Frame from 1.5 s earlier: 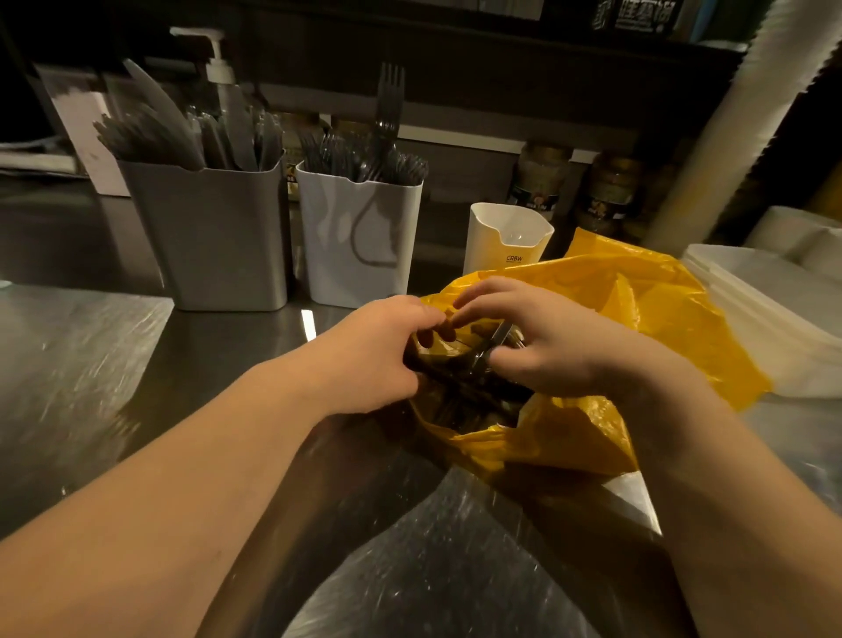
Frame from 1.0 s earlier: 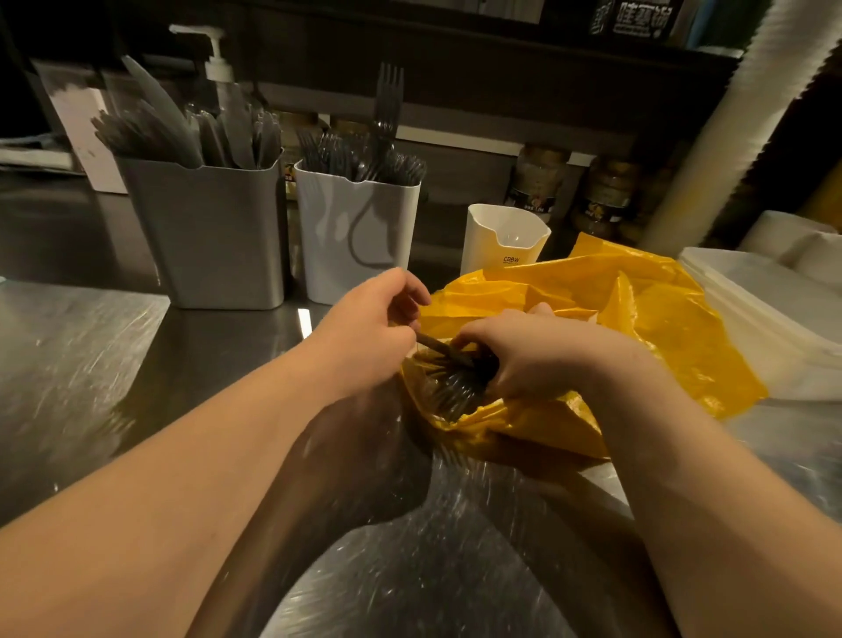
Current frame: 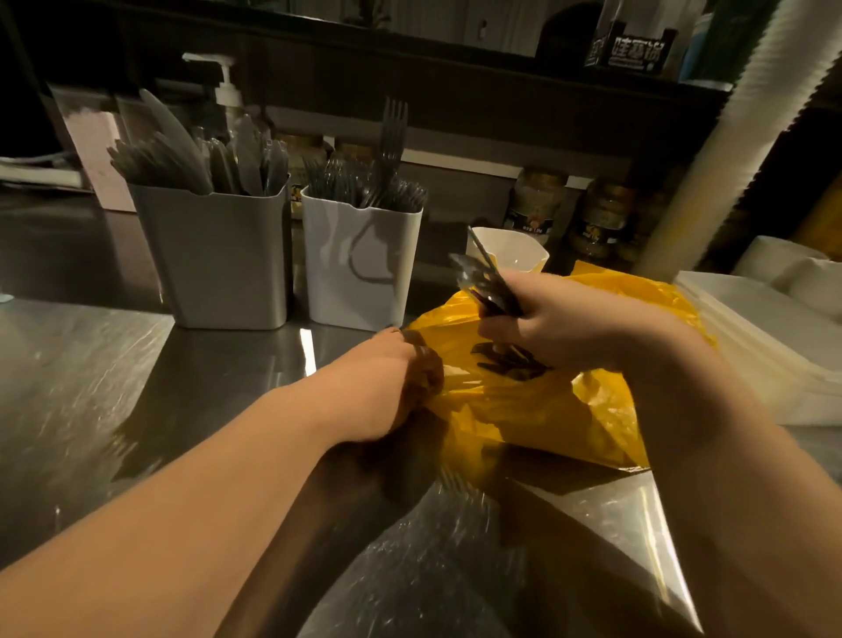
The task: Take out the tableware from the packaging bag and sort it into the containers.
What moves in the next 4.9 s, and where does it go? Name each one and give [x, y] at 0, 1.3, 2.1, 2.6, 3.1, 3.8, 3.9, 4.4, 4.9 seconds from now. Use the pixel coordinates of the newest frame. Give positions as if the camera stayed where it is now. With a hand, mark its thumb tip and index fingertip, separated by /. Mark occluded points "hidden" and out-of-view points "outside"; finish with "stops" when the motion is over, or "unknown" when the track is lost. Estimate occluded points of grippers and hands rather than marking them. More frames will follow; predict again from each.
yellow plastic bag: [559, 375] [547, 387] [550, 393] [572, 414] stops
bunch of dark plastic cutlery: [500, 316] [700, 288] [641, 310] [585, 324] [574, 333] [572, 332] [573, 329] [553, 327] [540, 328]
small clear plastic spoon: hidden hidden [443, 271] [558, 181] [498, 205] hidden hidden hidden hidden
left hand: [415, 397]/[439, 389] [435, 387]/[454, 376] [472, 304]/[449, 300] [603, 212]/[563, 227] [494, 181]/[515, 183] [521, 205]/[530, 190] [526, 187]/[539, 171] [578, 360]/[553, 292] [533, 391]/[526, 290]
right hand: [476, 323]/[473, 319] [686, 234]/[711, 229] [619, 252]/[626, 250] [555, 273]/[552, 269] [559, 287]/[561, 283] [557, 289]/[559, 280] [562, 286]/[561, 275] [552, 269]/[548, 255] [553, 260]/[532, 267]

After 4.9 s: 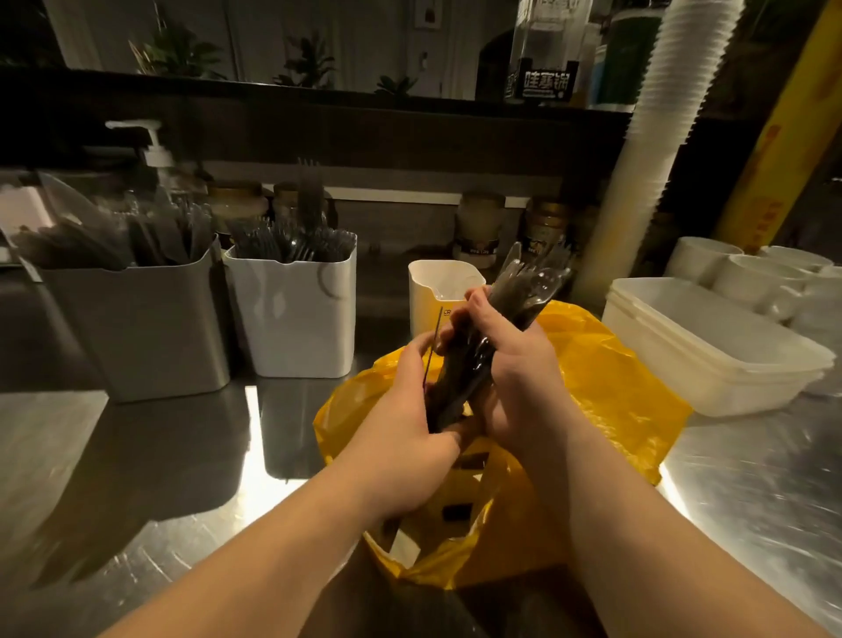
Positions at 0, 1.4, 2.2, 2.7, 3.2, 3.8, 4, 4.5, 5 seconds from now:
bunch of dark plastic cutlery: [471, 362] [460, 381] [456, 383] [447, 384] [407, 396] [385, 364] [389, 370] [381, 360] [379, 353]
small clear plastic spoons: hidden [532, 306] [520, 309] [520, 310] [602, 297] [423, 408] [439, 428] [456, 407] [465, 406]
pair of dark plastic forks: hidden hidden hidden hidden [612, 322] [460, 425] [463, 404] [474, 399] [484, 410]
left hand: [471, 425]/[452, 327] [488, 430]/[471, 407] [460, 390]/[458, 401] [452, 399]/[442, 412] [424, 392]/[416, 413] [400, 346]/[410, 348] [408, 350]/[415, 349] [414, 350]/[410, 338] [399, 346]/[397, 341]
right hand: [473, 295]/[457, 302] [464, 313]/[463, 317] [509, 289]/[492, 302] [539, 295]/[512, 290] [633, 292]/[602, 275] [410, 365]/[408, 383] [421, 348]/[415, 354] [436, 355]/[422, 352] [416, 383]/[412, 382]

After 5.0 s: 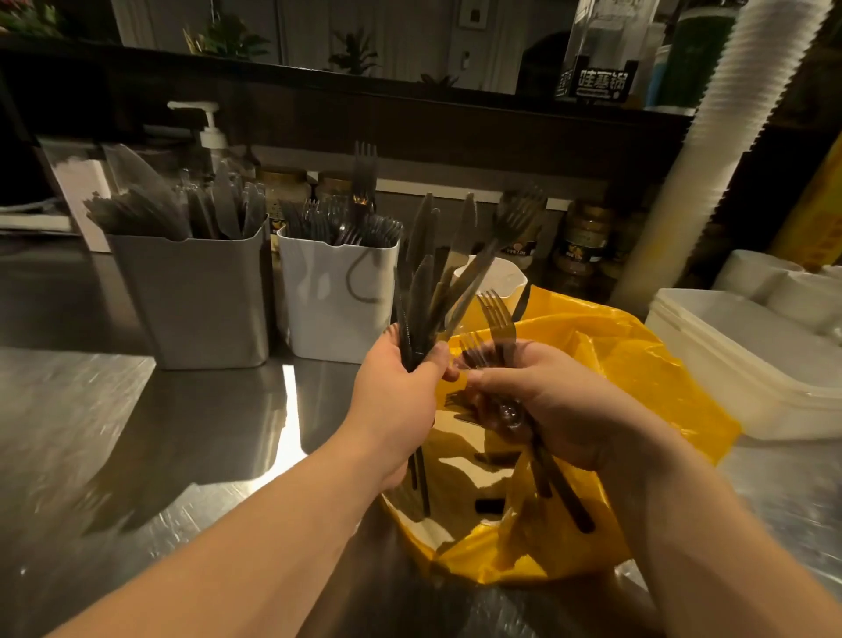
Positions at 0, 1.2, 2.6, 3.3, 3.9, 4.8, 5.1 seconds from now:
bunch of dark plastic cutlery: [421, 342] [451, 424] [453, 421] [445, 406] [464, 409] [447, 445] [439, 436]
small clear plastic spoons: [507, 401] [591, 314] [534, 358] [502, 381] [584, 319] [543, 348] [511, 360]
pair of dark plastic forks: [526, 408] [605, 331] [547, 372] [520, 375] [576, 366] [553, 370] [530, 380]
left hand: [442, 336]/[439, 332] [493, 389]/[497, 422] [480, 396]/[490, 416] [462, 382]/[480, 393] [495, 398]/[506, 412] [520, 437]/[503, 451] [504, 410]/[485, 433]
right hand: [458, 375]/[453, 374] [600, 289]/[596, 279] [529, 332]/[527, 324] [480, 354]/[477, 346] [579, 296]/[567, 296] [538, 315]/[536, 306] [496, 326]/[494, 327]

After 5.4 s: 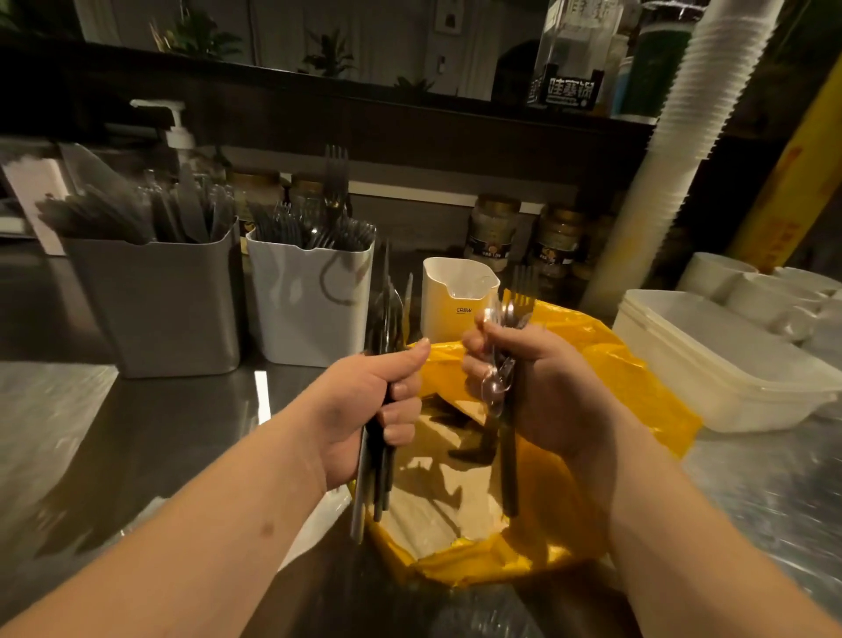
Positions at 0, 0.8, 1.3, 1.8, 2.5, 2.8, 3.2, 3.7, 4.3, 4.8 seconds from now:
bunch of dark plastic cutlery: [379, 401] [383, 382] [349, 352] [273, 314] [342, 350] [357, 364] [366, 374] [353, 366] [292, 331] [325, 332]
small clear plastic spoons: [493, 366] [497, 456] [488, 451] [504, 419] [465, 272] hidden hidden hidden hidden hidden
pair of dark plastic forks: [510, 388] [501, 451] [435, 376] [364, 308] [401, 406] [401, 423] [411, 430] [421, 414] [423, 334] [381, 375]
left hand: [433, 350]/[413, 386] [452, 378]/[445, 387] [382, 300]/[397, 320] [267, 266]/[291, 281] [338, 290]/[366, 302] [358, 302]/[386, 321] [374, 307]/[395, 328] [368, 303]/[380, 319] [301, 291]/[298, 287] [347, 293]/[345, 297]
right hand: [477, 320]/[466, 336] [428, 422]/[407, 417] [426, 422]/[426, 433] [468, 398]/[458, 414] [459, 291]/[456, 279] [433, 256]/[447, 249] [478, 200]/[463, 204] [423, 215]/[437, 240] [405, 303]/[374, 324] [367, 339]/[376, 332]

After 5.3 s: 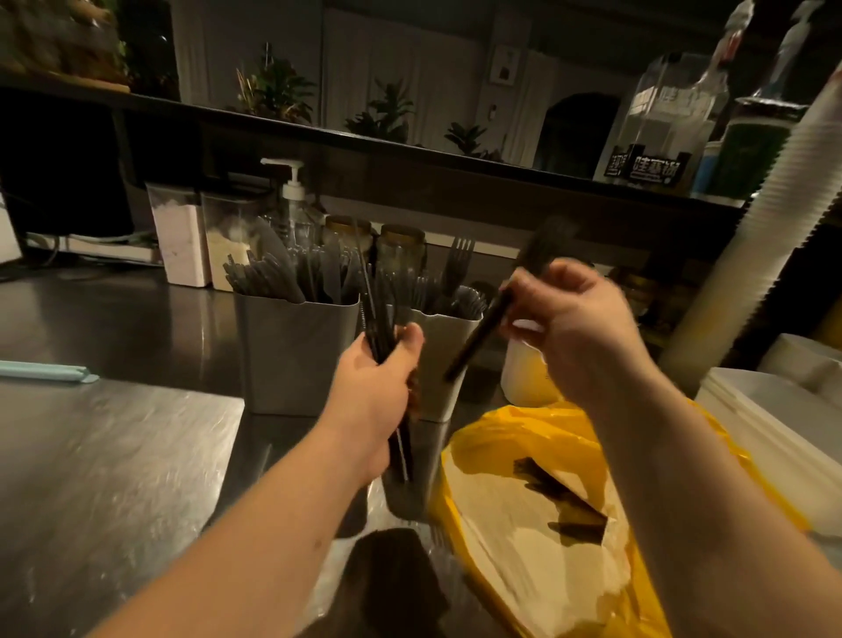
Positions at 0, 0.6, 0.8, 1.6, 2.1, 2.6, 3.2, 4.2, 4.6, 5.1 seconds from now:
bunch of dark plastic cutlery: [385, 362] [314, 373] [335, 385] [361, 404] [354, 421] [335, 388] [362, 403] [399, 421] [468, 393] [421, 387]
pair of dark plastic forks: [507, 303] [450, 278] hidden hidden hidden hidden hidden hidden hidden hidden
dark plastic fork: hidden hidden [356, 357] [393, 385] [438, 310] [440, 276] hidden hidden hidden hidden
left hand: [415, 325]/[420, 343] [355, 347]/[361, 365] [374, 362]/[383, 374] [407, 406]/[409, 398] [398, 405]/[394, 403] [378, 381]/[377, 384] [401, 410]/[405, 394] [385, 400]/[413, 403] [378, 395]/[409, 405] [384, 428]/[393, 447]
right hand: [512, 279]/[520, 277] [449, 265]/[467, 229] [439, 291]/[450, 273] [380, 365]/[376, 370] [485, 232]/[480, 226] [448, 232]/[435, 230] [364, 362]/[361, 365] [430, 347]/[417, 359] [497, 321]/[472, 329] [408, 406]/[406, 387]

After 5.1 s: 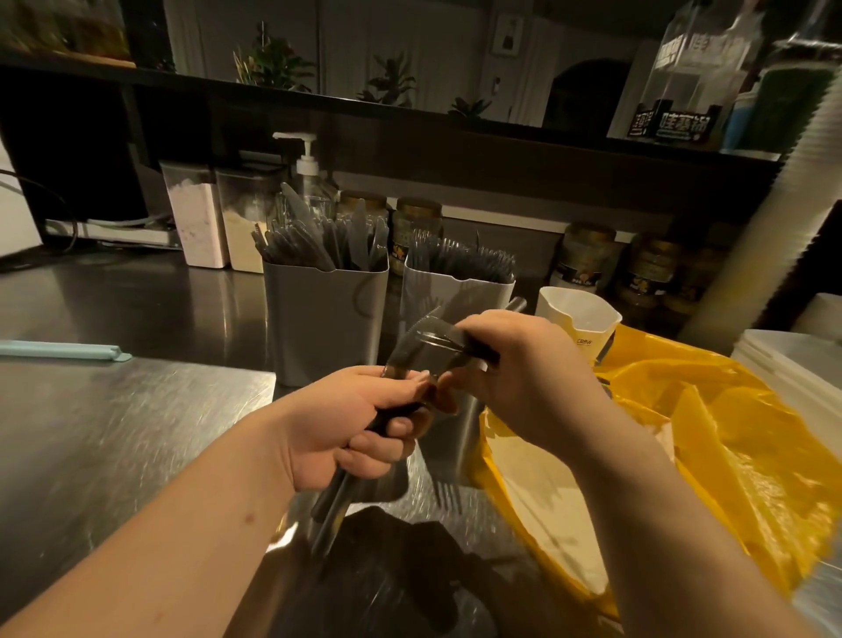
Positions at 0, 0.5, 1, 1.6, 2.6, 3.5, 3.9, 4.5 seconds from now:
bunch of dark plastic cutlery: [460, 349] [510, 331] [464, 372] [431, 398] [468, 345] [430, 161] [385, 191] [352, 237]
left hand: [427, 390]/[435, 409] [388, 305]/[437, 353] [431, 361]/[462, 392] [477, 454]/[478, 444] [455, 420]/[469, 405] [393, 340]/[374, 333] [403, 350]/[388, 350] [409, 352]/[396, 348]
right hand: [447, 369]/[443, 350] [478, 330]/[486, 347] [478, 303]/[447, 321] [408, 356]/[391, 374] [409, 338]/[424, 352] [421, 123]/[421, 129] [354, 198]/[382, 174] [319, 221]/[355, 166]

